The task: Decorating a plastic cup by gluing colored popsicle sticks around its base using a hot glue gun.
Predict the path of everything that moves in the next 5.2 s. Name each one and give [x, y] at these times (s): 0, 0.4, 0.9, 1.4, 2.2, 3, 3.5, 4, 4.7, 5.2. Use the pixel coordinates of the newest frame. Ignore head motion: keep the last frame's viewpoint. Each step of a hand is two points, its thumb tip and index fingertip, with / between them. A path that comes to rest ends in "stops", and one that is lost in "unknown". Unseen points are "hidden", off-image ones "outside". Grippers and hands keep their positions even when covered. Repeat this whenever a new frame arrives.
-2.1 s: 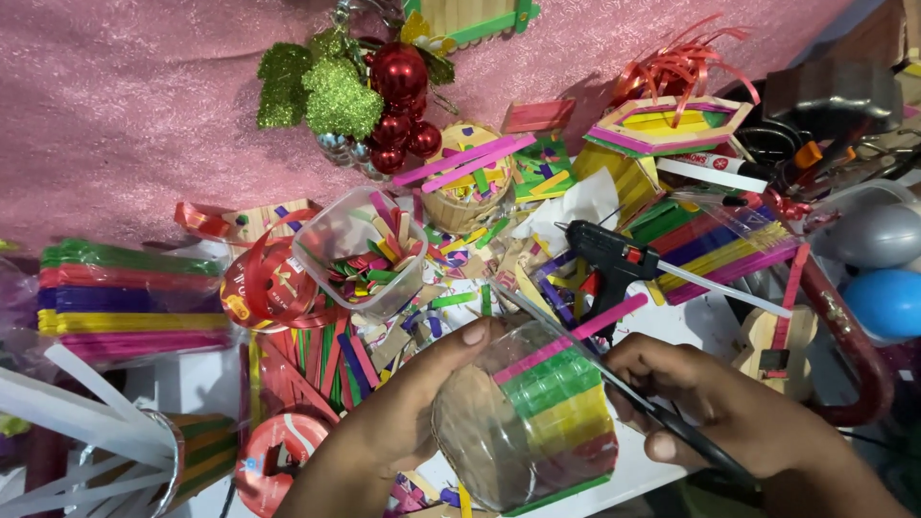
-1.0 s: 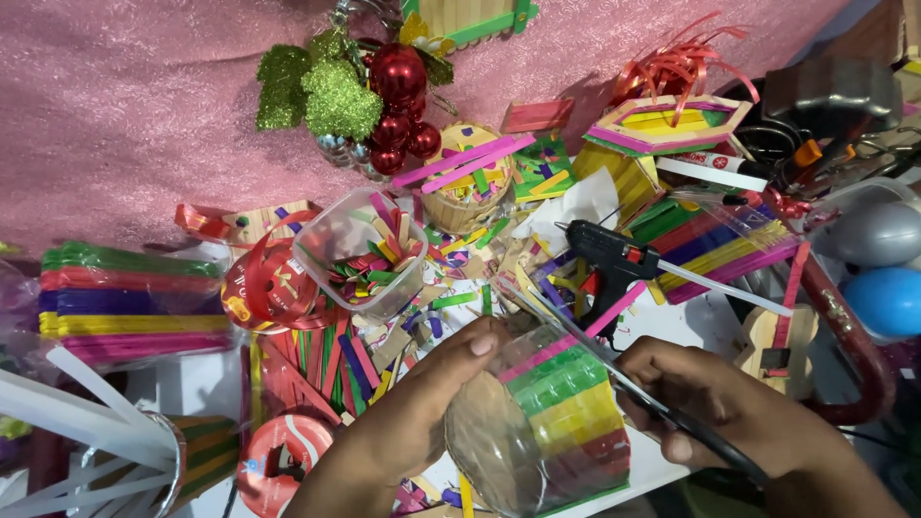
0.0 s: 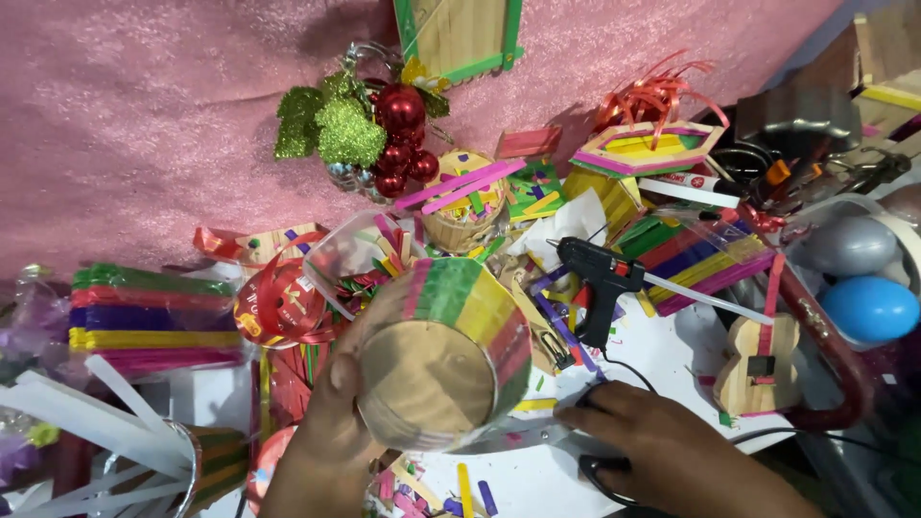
plastic cup covered with colored sticks: [440, 354] [490, 349] [509, 341] [506, 323] stops
black hot glue gun: [599, 273] [599, 273] [599, 273] [599, 273] [599, 273] [602, 273] [638, 273] [587, 274] [561, 253] [565, 249]
pink popsicle stick: [473, 187] [473, 187] [473, 187] [473, 187] [517, 331] [460, 279] [465, 273] [480, 286] stops
left hand: [343, 364]/[427, 267] [446, 386]/[462, 293] [517, 382]/[467, 275] [517, 371]/[488, 307] [484, 354]/[491, 331] [451, 337]/[447, 320] [460, 333]/[450, 325] [474, 348]/[468, 341] [469, 343]/[470, 319] [473, 343]/[473, 317]
right hand: [593, 476]/[554, 416] [582, 463]/[555, 405] [537, 167]/[541, 166] [527, 169]/[517, 160] [578, 323]/[553, 316] [599, 314]/[604, 316] [631, 321]/[622, 293] [599, 311]/[604, 316] [572, 287]/[595, 317] [571, 281]/[634, 316]

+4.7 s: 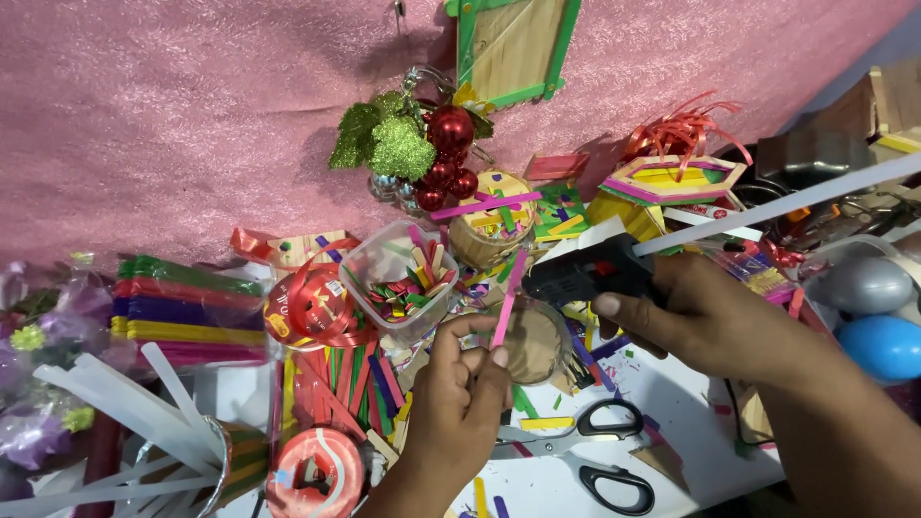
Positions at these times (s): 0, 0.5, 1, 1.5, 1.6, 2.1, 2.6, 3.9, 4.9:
black hot glue gun: [594, 273] [598, 269] [603, 264] [610, 256] [613, 253] [617, 253] [618, 258] [602, 295] [600, 302]
right hand: [603, 306]/[622, 337] [601, 301]/[662, 338] [606, 298]/[668, 331] [612, 292]/[663, 321] [615, 288]/[666, 316] [617, 288]/[650, 309] [618, 297]/[664, 321] [606, 333]/[665, 348] [604, 339]/[661, 353]

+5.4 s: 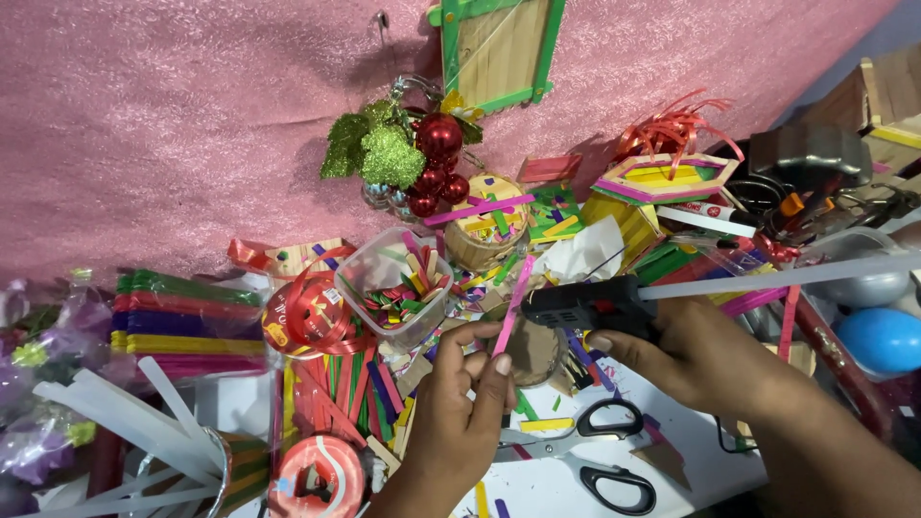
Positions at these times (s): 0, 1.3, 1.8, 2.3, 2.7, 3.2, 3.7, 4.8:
black hot glue gun: [593, 307] [614, 275] [599, 289] [590, 293] [591, 301] [596, 297] [625, 295] [582, 311]
pink popsicle stick: [514, 305] [510, 302] [495, 308] [535, 337] [536, 334] [540, 332] [484, 290] [498, 293]
left hand: [506, 359]/[503, 336] [502, 360]/[503, 336] [541, 400]/[537, 344] [557, 394]/[558, 388] [556, 395]/[550, 389] [563, 403]/[556, 390] [494, 349]/[485, 353] [497, 353]/[488, 337]
right hand: [601, 345]/[656, 358] [617, 310]/[654, 333] [620, 345]/[607, 278] [604, 343]/[614, 278] [609, 348]/[609, 296] [614, 348]/[609, 286] [628, 330]/[611, 345] [581, 333]/[591, 371]

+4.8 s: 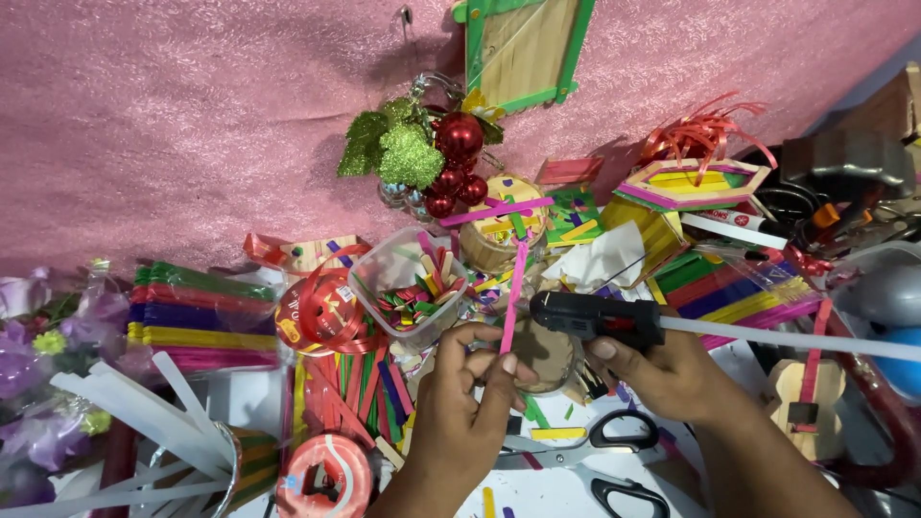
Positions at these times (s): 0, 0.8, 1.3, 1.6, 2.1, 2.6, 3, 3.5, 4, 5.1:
black hot glue gun: [600, 319] [607, 317] [615, 310] [629, 326] [609, 340] [607, 333] [613, 327] [645, 333] [662, 313] [612, 348]
pink popsicle stick: [514, 298] [520, 300] [523, 300] [493, 280] [526, 260] [531, 253] [538, 247] [561, 250] [519, 277] [529, 307]
left hand: [512, 359]/[502, 343] [512, 361]/[504, 344] [515, 362]/[507, 345] [498, 352]/[518, 338] [602, 355]/[593, 321] [600, 350]/[581, 350] [608, 342]/[595, 325] [647, 353]/[618, 321] [543, 362]/[562, 333] [520, 368]/[506, 356]
right hand: [599, 342]/[608, 381] [605, 341]/[613, 372] [611, 331]/[626, 374] [646, 355]/[623, 333] [632, 378]/[600, 333] [708, 327]/[698, 314] [709, 326]/[696, 312] [693, 364]/[664, 316] [671, 339]/[684, 298] [607, 369]/[609, 326]

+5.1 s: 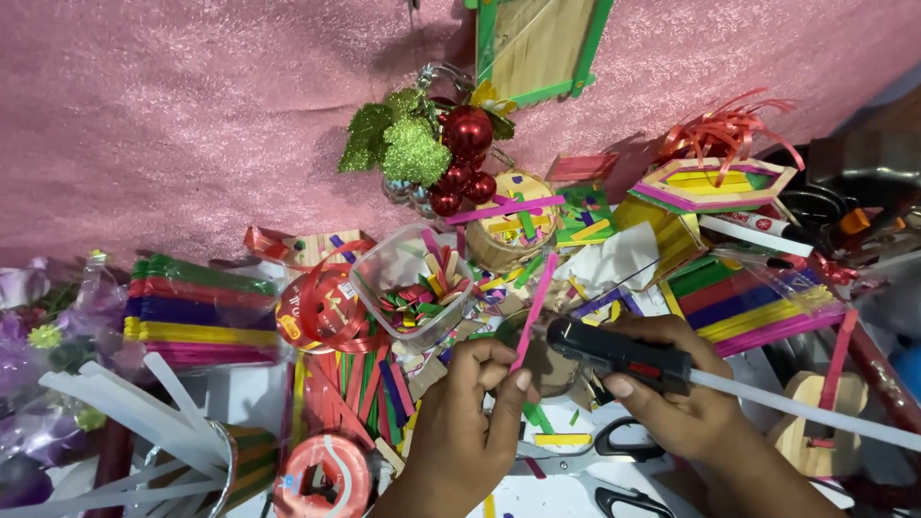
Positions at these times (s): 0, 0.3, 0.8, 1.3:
right hand: [616, 378]/[619, 332] [617, 377]/[627, 329] [616, 374]/[628, 328] [617, 366]/[638, 327]

